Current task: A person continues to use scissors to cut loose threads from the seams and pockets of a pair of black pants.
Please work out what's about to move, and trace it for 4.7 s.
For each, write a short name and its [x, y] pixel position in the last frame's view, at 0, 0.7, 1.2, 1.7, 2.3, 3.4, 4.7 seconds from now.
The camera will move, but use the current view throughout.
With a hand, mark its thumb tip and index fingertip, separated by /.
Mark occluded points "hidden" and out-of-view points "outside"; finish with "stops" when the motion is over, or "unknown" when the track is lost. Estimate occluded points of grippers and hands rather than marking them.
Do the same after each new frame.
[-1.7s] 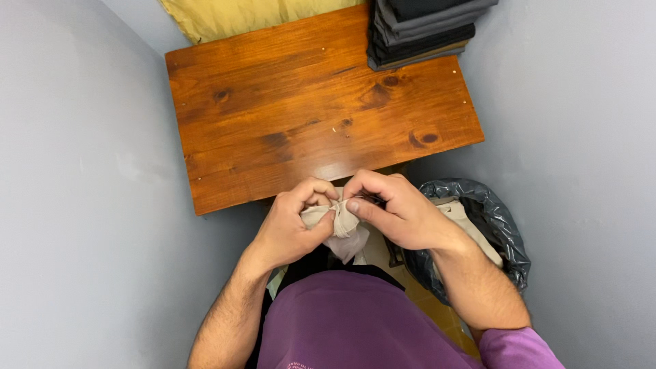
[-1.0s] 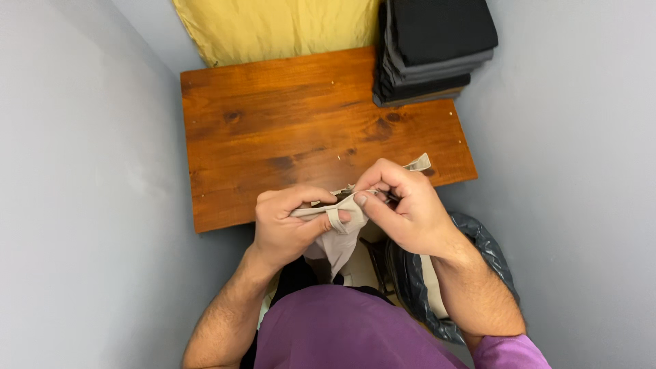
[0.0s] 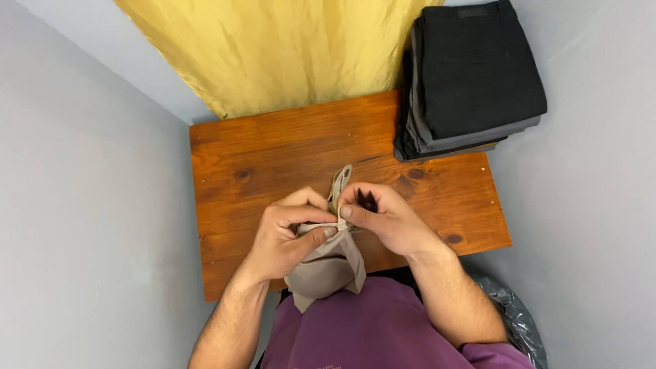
beige pants: [332, 246] [336, 239] [339, 241] [336, 242] [335, 240] [296, 272] [286, 313]
blue-handled thread snips: [367, 202] [354, 206] [349, 218] [346, 219] [344, 216] [350, 231] [329, 324]
left hand: [339, 233]/[341, 227] [336, 216]/[338, 212] [345, 229]/[345, 223] [345, 228]/[346, 222] [343, 224]/[342, 219] [260, 274]/[272, 268] [302, 306]/[286, 287]
right hand: [338, 213]/[340, 219] [356, 219]/[347, 196] [351, 225]/[346, 211] [347, 225]/[347, 213] [347, 219]/[346, 212] [337, 250]/[326, 244] [290, 317]/[283, 318]

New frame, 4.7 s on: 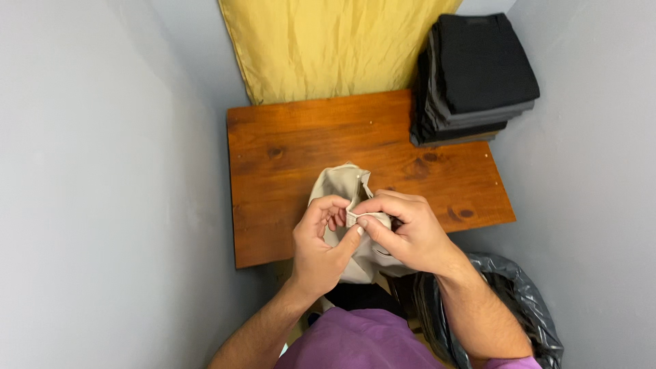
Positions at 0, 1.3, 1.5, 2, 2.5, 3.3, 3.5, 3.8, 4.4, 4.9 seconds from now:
beige pants: [352, 225] [352, 173] [353, 179] [369, 174] [369, 168] [370, 162] [371, 162] [371, 162] [374, 160] [383, 178]
blue-handled thread snips: [396, 222] [372, 138] [368, 145] [397, 158] [391, 166] [392, 172] [392, 174] [391, 175] [393, 176] [401, 164]
left hand: [360, 228]/[349, 207] [343, 171]/[348, 168] [352, 170]/[353, 172] [375, 165]/[373, 164] [384, 167]/[383, 169] [389, 174]/[388, 175] [390, 173]/[389, 175] [390, 173]/[390, 175] [391, 172]/[390, 175] [381, 203]/[384, 210]
right hand: [360, 221]/[354, 222] [351, 150]/[350, 148] [347, 154]/[345, 152] [404, 161]/[386, 165] [401, 164]/[390, 189] [402, 168]/[393, 192] [401, 170]/[396, 194] [399, 170]/[397, 196] [404, 173]/[401, 198] [389, 184]/[371, 181]

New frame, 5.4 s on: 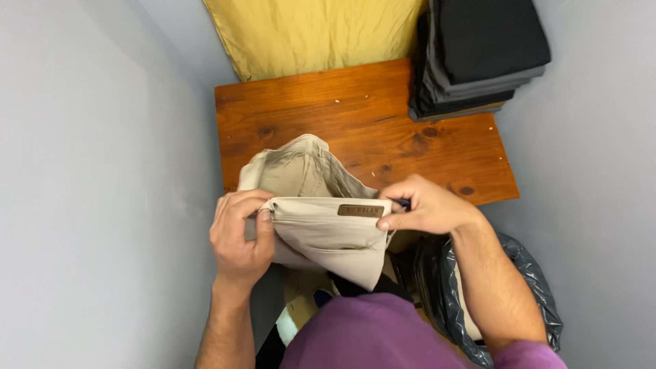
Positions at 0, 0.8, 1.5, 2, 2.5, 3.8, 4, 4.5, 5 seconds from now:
beige pants: [318, 210] [347, 263] [343, 250] [317, 245] [335, 259] [325, 257] [325, 257] [337, 263] [332, 270]
blue-handled thread snips: [403, 204] [395, 251] [396, 250] [380, 256] [387, 248] [371, 274] [370, 274] [396, 255] [367, 249]
left hand: [263, 208]/[269, 215] [340, 271]/[322, 277] [350, 273]/[364, 270] [334, 254]/[344, 247] [353, 284]/[359, 280] [362, 284]/[365, 284] [361, 283]/[364, 283] [360, 290]/[368, 287] [306, 281]/[320, 280]
right hand: [376, 232]/[392, 226] [365, 274]/[367, 274] [349, 274]/[360, 246] [342, 271]/[348, 260] [359, 264]/[364, 268] [376, 283]/[375, 277] [374, 282]/[373, 278] [394, 275]/[372, 252] [348, 281]/[338, 267]

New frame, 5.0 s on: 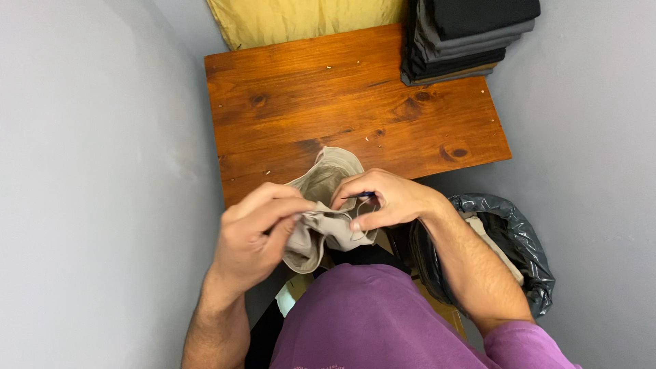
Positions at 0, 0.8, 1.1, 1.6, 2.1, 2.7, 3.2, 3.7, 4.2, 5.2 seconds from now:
beige pants: [328, 210] [294, 198] [293, 194] [309, 196] [325, 197] [323, 215] [314, 223] [298, 245] stops
blue-handled thread snips: [363, 196] [374, 195] [371, 203] [373, 198] [381, 203] [384, 204] [377, 210] [370, 199] [363, 230] [365, 239]
left hand: [302, 213]/[316, 212] [213, 180]/[221, 180] [211, 167]/[218, 163] [343, 215]/[331, 198] [338, 211]/[337, 213] [353, 246]/[361, 242] [334, 237]/[338, 235] [351, 232]/[353, 235] [353, 241]/[352, 244] [354, 249]/[355, 251]
right hand: [345, 226]/[334, 215] [351, 201]/[344, 202] [344, 219]/[341, 218] [342, 210]/[338, 208] [354, 206]/[347, 202] [353, 221]/[355, 217] [350, 226]/[351, 226] [354, 207]/[345, 205] [369, 233]/[366, 253] [362, 244]/[370, 260]

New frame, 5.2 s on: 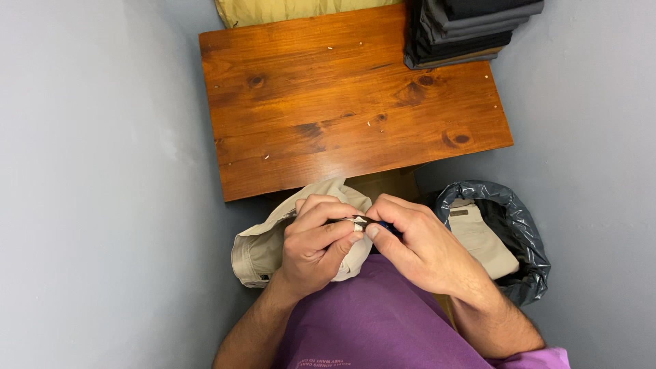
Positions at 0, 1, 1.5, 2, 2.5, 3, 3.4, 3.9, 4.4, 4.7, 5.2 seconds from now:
beige pants: [301, 232] [311, 241] [329, 254] [330, 246] [321, 213] [372, 197] [393, 182] [391, 205] [390, 201] [388, 206] [385, 211]
blue-handled thread snips: [373, 223] [367, 201] [335, 178] [338, 174] [383, 156] [410, 144] [430, 140] [441, 137] [453, 148] [457, 183] [472, 204]
left hand: [362, 234]/[362, 236] [351, 255]/[352, 253] [335, 270]/[343, 268] [289, 268]/[297, 270] [269, 217]/[266, 227] [355, 186]/[363, 155] [400, 184]/[403, 180] [403, 178]/[408, 187] [395, 182]/[404, 189] [397, 188]/[404, 197] [388, 188]/[397, 196]
right hand: [370, 228]/[377, 245] [351, 233]/[322, 209] [332, 206]/[295, 193] [335, 212]/[290, 183] [354, 183]/[354, 182] [380, 163]/[384, 168] [396, 169]/[404, 170] [402, 163]/[410, 159] [408, 166]/[408, 157] [417, 190]/[410, 183] [440, 214]/[441, 217]

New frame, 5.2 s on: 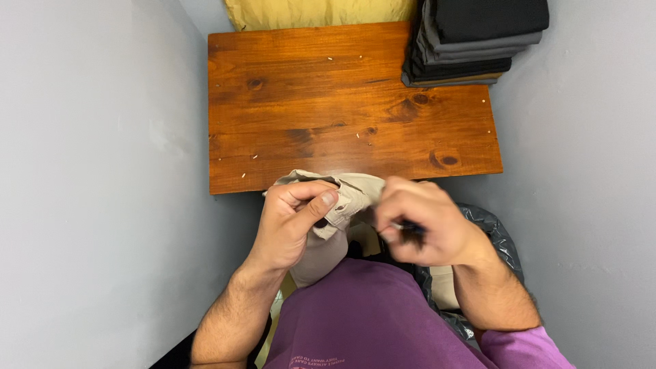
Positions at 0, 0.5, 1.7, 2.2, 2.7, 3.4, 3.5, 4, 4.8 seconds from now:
blue-handled thread snips: [406, 224] [387, 213] [383, 215] [381, 208] [379, 212] [384, 210] [383, 212] stops
left hand: [336, 199]/[344, 208] [346, 208]/[348, 214] [355, 212]/[359, 217] [354, 209]/[361, 220] [351, 203]/[357, 210] stops
right hand: [374, 230]/[377, 234] [383, 226]/[376, 209] [385, 221]/[391, 214] [381, 216]/[388, 207] [379, 219]/[387, 212] [384, 219]/[388, 213] [383, 219]/[387, 211] [385, 214]/[393, 216] [387, 219]/[395, 216]

